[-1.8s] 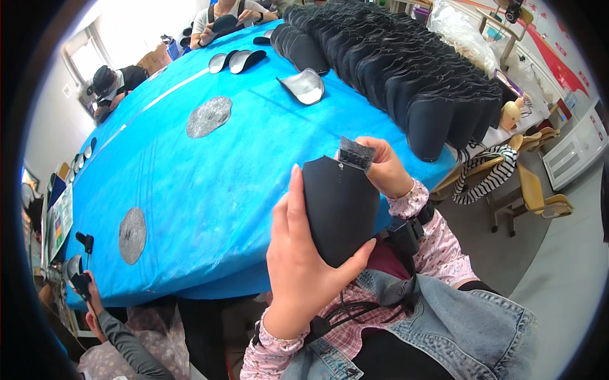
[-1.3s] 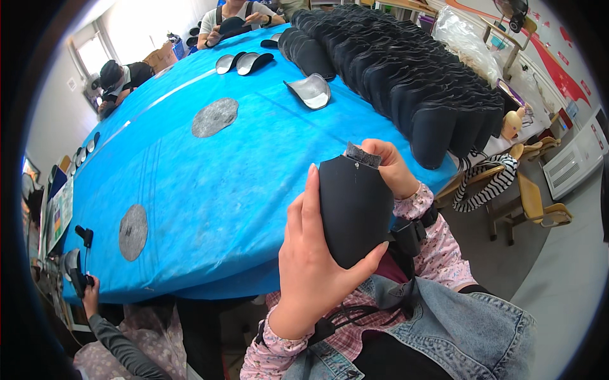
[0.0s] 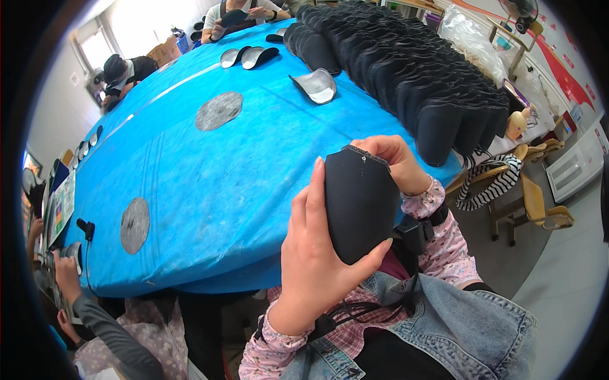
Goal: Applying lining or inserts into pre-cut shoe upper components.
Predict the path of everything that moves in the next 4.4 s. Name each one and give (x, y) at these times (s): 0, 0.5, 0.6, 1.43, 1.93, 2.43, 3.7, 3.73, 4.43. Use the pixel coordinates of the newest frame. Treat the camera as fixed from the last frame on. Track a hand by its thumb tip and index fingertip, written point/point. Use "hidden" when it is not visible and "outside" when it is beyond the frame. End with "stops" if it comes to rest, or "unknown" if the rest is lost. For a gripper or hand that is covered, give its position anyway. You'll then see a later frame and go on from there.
black shoe heel upper: (362, 204) (260, 217) (261, 223) (274, 212) (222, 205) (224, 203) (230, 205) (233, 205) (259, 203)
gray oval lining insert: (367, 154) (242, 207) (241, 216) (249, 209) (198, 158) (203, 162) (233, 170) (236, 174) (264, 222)
left hand: (378, 240)/(315, 160) (288, 221)/(220, 197) (262, 236)/(207, 218) (235, 214)/(237, 211) (216, 215)/(228, 207) (218, 213)/(232, 203) (219, 213)/(226, 205) (218, 214)/(223, 205) (233, 223)/(220, 195)
right hand: (366, 176)/(361, 170) (254, 196)/(256, 182) (246, 205)/(246, 191) (231, 193)/(228, 178) (204, 135)/(190, 132) (226, 160)/(211, 156) (264, 173)/(267, 154) (271, 173)/(272, 157) (301, 183)/(290, 166)

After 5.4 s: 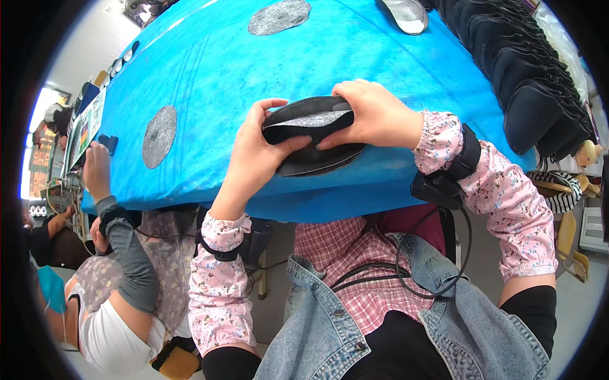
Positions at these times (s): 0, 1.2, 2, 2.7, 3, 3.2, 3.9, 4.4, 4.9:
black shoe heel upper: (312, 138) (324, 156) (330, 200) (344, 226) (328, 203) (336, 186) (324, 88) (319, 120) (323, 126)
gray oval lining insert: (312, 121) (315, 126) (318, 152) (328, 162) (321, 140) (320, 240) hidden hidden hidden
left hand: (306, 136)/(285, 99) (282, 128)/(281, 119) (285, 154)/(302, 130) (318, 166)/(315, 154) (277, 136)/(266, 153) (290, 131)/(277, 155) (276, 117)/(261, 100) (295, 91)/(253, 52) (261, 105)/(248, 104)
right hand: (328, 142)/(340, 102) (351, 112)/(344, 104) (366, 149)/(340, 131) (346, 170)/(349, 158) (371, 160)/(371, 162) (370, 154)/(398, 163) (359, 103)/(350, 83) (363, 104)/(347, 85) (379, 110)/(357, 87)

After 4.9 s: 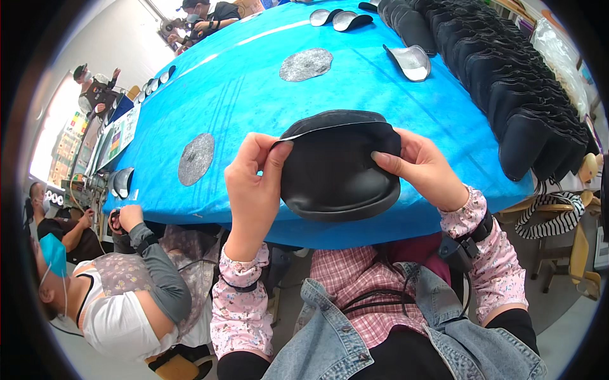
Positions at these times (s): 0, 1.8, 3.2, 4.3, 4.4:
black shoe heel upper: (338, 166) (347, 104) (351, 189) (269, 121) (265, 119)
left hand: (291, 147)/(282, 145) (301, 72)/(300, 52) (301, 163)/(313, 142) (229, 142)/(247, 112) (229, 140)/(242, 111)
right hand: (380, 154)/(365, 136) (361, 56)/(346, 41) (361, 107)/(359, 115) (321, 237)/(310, 133) (321, 218)/(320, 120)

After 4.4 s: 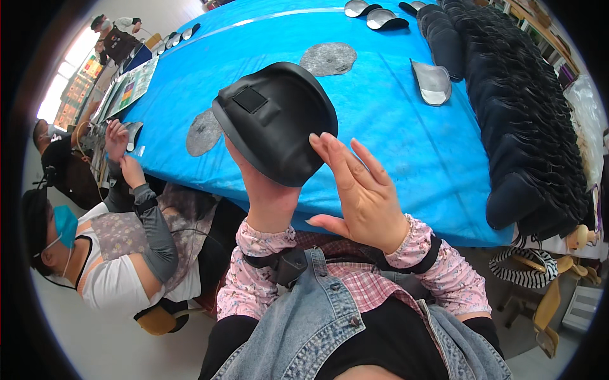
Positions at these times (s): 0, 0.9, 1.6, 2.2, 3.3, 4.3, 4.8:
black shoe heel upper: (278, 123) (301, 123) (346, 207) (369, 149) (309, 181) (455, 86) (452, 32)
black shoe heel upper with shiny inside: (431, 83) (431, 83) (431, 83) (431, 83) (431, 83) (400, 92) (385, 100)
left hand: (241, 141)/(257, 109) (259, 127)/(298, 107) (331, 199)/(358, 175) (319, 156)/(327, 190) (293, 150)/(289, 143) (389, 87)/(380, 66) (358, 102)/(358, 92)
right hand: (309, 225)/(327, 144) (341, 177)/(348, 129) (373, 195)/(383, 189) (419, 129)/(391, 140) (330, 162)/(340, 175) (460, 104)/(449, 102) (449, 55)/(447, 31)

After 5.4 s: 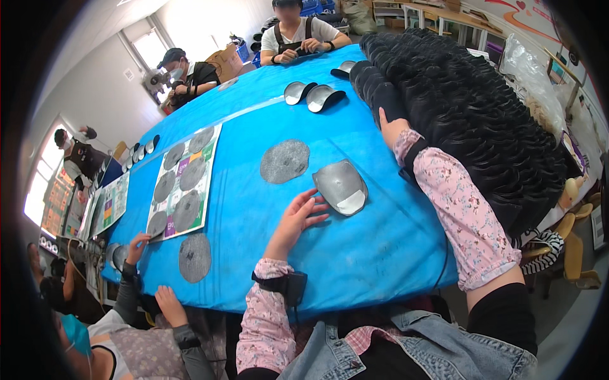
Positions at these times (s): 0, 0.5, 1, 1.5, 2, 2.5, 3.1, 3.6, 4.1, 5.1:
black shoe heel upper: (386, 103) (404, 115) stops
black shoe heel upper with shiny inside: (341, 187) (357, 188) (360, 185) (364, 186) (363, 188) (362, 187) (365, 188) (357, 191) (361, 190) (352, 241)
gray oval lining insert: (195, 257) (195, 257) (195, 257) (195, 257) (195, 257) (267, 231) (271, 226) (271, 226) (275, 234) (320, 344)
gray oval lining insert: (187, 211) (187, 211) (187, 211) (187, 211) (187, 211) (187, 211) (199, 202) (247, 156) stops
left hand: (311, 197)/(316, 189) (321, 195)/(330, 185) (319, 193)/(329, 183) (316, 194)/(327, 185) (259, 209)/(250, 198) (276, 244)/(268, 219) (208, 207)/(195, 202) (246, 170)/(234, 146) (268, 217)/(265, 194) (320, 299)/(317, 272)
right hand: (388, 130)/(380, 108) (372, 176)/(365, 168) (378, 169)/(372, 163) (385, 165)/(379, 163) (383, 163)/(376, 164) (381, 164)/(376, 164) (385, 167)/(381, 168) (379, 169)/(376, 172) (379, 168)/(376, 170) (355, 306)/(347, 285)

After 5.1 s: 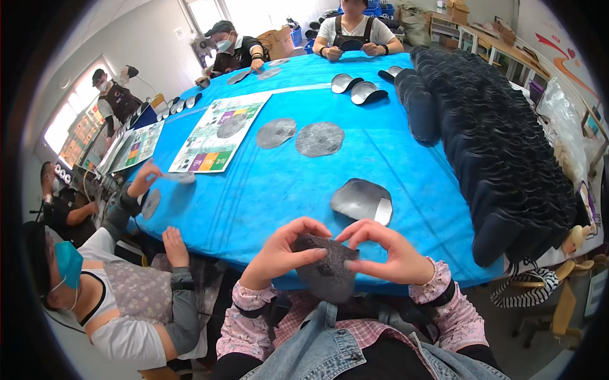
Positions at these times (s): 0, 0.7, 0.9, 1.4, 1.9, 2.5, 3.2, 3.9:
black shoe heel upper with shiny inside: (363, 201) (363, 201) (363, 201) (363, 201) (366, 197) (368, 193) (373, 191) (457, 255)
gray oval lining insert: (326, 267) (320, 238) (347, 255) (370, 228) (389, 218) (447, 222) (453, 212) (479, 211)
left hand: (324, 253)/(326, 228) (318, 241)/(310, 214) (336, 252)/(331, 220) (338, 224)/(312, 172) (343, 247)/(325, 171) (363, 211)/(342, 161) (385, 213)/(382, 185) (457, 291)/(443, 197)
right hand: (355, 261)/(351, 241) (354, 265)/(361, 240) (358, 247)/(369, 222) (365, 223)/(366, 203) (390, 217)/(393, 208) (457, 215)/(459, 210) (463, 203)/(463, 195) (466, 217)/(459, 214)

